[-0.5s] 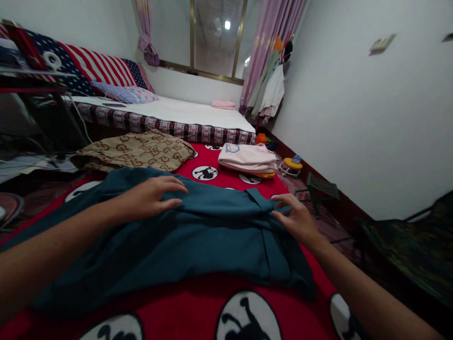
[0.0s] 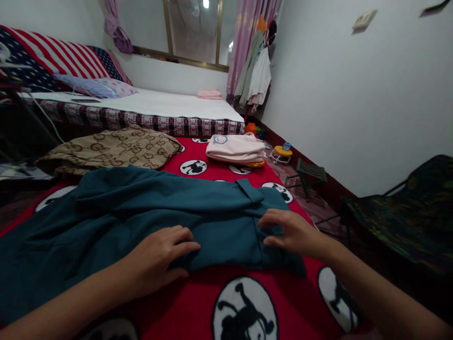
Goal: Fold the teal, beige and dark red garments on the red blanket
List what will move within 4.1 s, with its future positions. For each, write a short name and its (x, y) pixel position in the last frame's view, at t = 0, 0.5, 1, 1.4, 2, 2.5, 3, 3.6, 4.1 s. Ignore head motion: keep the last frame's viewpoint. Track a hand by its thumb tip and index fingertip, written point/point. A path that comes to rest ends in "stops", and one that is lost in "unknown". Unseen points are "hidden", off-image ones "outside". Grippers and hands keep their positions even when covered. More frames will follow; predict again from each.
teal garment: (159, 222) (157, 224) (167, 227) (177, 247) (175, 240) (172, 241) (177, 230) (165, 220) (172, 235)
left hand: (181, 270)/(201, 250) (172, 265)/(188, 263) (117, 257)/(162, 243) (162, 267)/(171, 253) (213, 210)/(215, 183) (186, 188)/(186, 179) (181, 182)/(179, 177) (170, 277)/(187, 240) (155, 207)/(159, 192)
right hand: (266, 238)/(258, 227) (273, 249)/(257, 249) (278, 237)/(258, 238) (272, 254)/(259, 238) (218, 242)/(203, 236) (260, 197)/(261, 190) (258, 183)/(260, 180) (252, 229)/(246, 215) (229, 195)/(226, 193)

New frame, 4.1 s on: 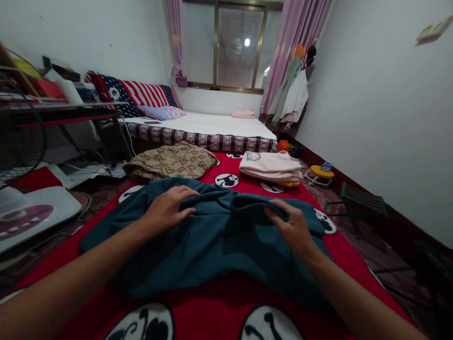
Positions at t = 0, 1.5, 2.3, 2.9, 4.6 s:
teal garment: (209, 241) (219, 238) (222, 235) (211, 240) (234, 237)
left hand: (197, 212)/(201, 200) (187, 185)/(190, 182) (180, 180)/(179, 177) (167, 188)/(165, 188) (208, 170)/(222, 172)
right hand: (264, 212)/(260, 210) (271, 238)/(267, 221) (282, 230)/(280, 225) (313, 219)/(304, 212) (241, 165)/(241, 159)

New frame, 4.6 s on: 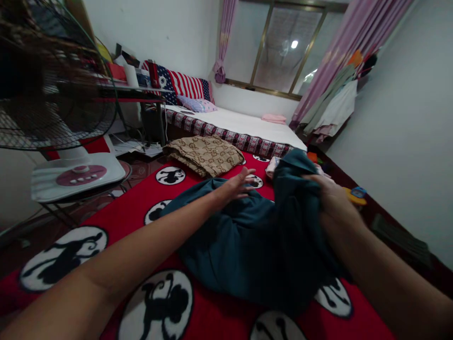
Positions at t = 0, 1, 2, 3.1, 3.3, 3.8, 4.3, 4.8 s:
teal garment: (258, 236) (223, 224) (223, 236) (269, 216) (270, 211) (274, 208) (276, 210) (280, 211)
left hand: (247, 167)/(255, 172) (197, 197)/(201, 174) (200, 258)/(199, 257) (244, 189)/(241, 174) (248, 199)/(249, 189) (239, 207)/(253, 198) (251, 198)/(256, 193) (271, 177)/(278, 176)
right hand: (281, 169)/(280, 163) (221, 285)/(217, 247) (261, 256)/(258, 253) (307, 213)/(318, 207) (291, 221)/(292, 213) (263, 219)/(262, 206) (260, 209)/(256, 208) (254, 215)/(246, 202)

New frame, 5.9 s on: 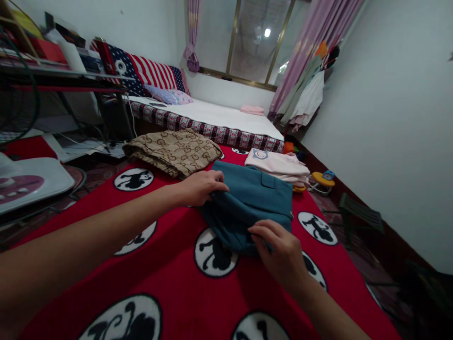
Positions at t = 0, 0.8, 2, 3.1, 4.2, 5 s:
teal garment: (248, 206) (244, 209) (274, 175) (275, 166) (273, 164) (274, 161)
left hand: (212, 197)/(229, 193) (186, 204)/(191, 213) (246, 145)/(245, 131) (243, 198)/(241, 189) stops
right hand: (253, 237)/(245, 231) (288, 235)/(286, 227) (307, 169)/(317, 157) (253, 201)/(250, 195) (285, 182)/(282, 178) (272, 170)/(273, 159)

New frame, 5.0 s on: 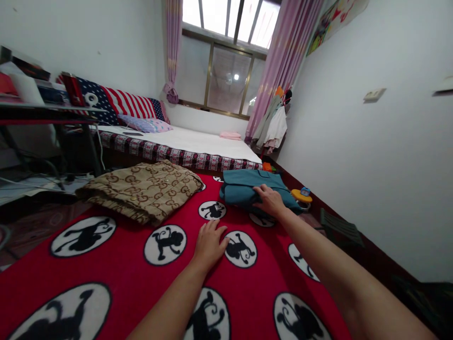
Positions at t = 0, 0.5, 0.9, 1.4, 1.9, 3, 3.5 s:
teal garment: (256, 190) (264, 196) stops
beige patterned jacket: (145, 190) (145, 190) (145, 190) (152, 190) (156, 192) outside outside
left hand: (227, 237)/(227, 228) (226, 237)/(227, 229) (211, 224)/(217, 214) (164, 187)/(144, 176) (170, 183)/(161, 175) outside/(165, 336) (120, 259)/(133, 234)
right hand: (256, 199)/(255, 188) (235, 225)/(224, 216) (224, 248)/(217, 244) (223, 245)/(217, 247) (226, 242)/(220, 242) (178, 286)/(185, 253) (187, 259)/(180, 256)

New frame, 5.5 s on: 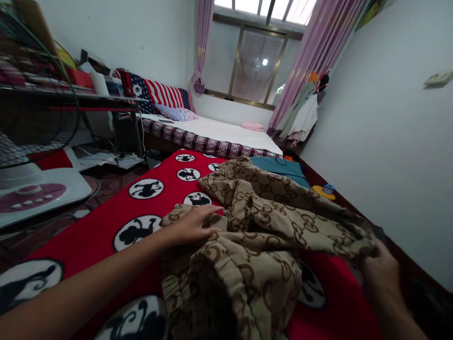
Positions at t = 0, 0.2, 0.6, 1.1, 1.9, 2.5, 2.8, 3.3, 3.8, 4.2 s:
beige patterned jacket: (251, 236) (252, 237) (241, 246) (236, 245) (222, 246) (222, 252) (215, 259) (226, 235) (226, 227) (225, 225)
left hand: (218, 231)/(224, 211) (221, 235)/(230, 222) (194, 206)/(197, 206) unknown

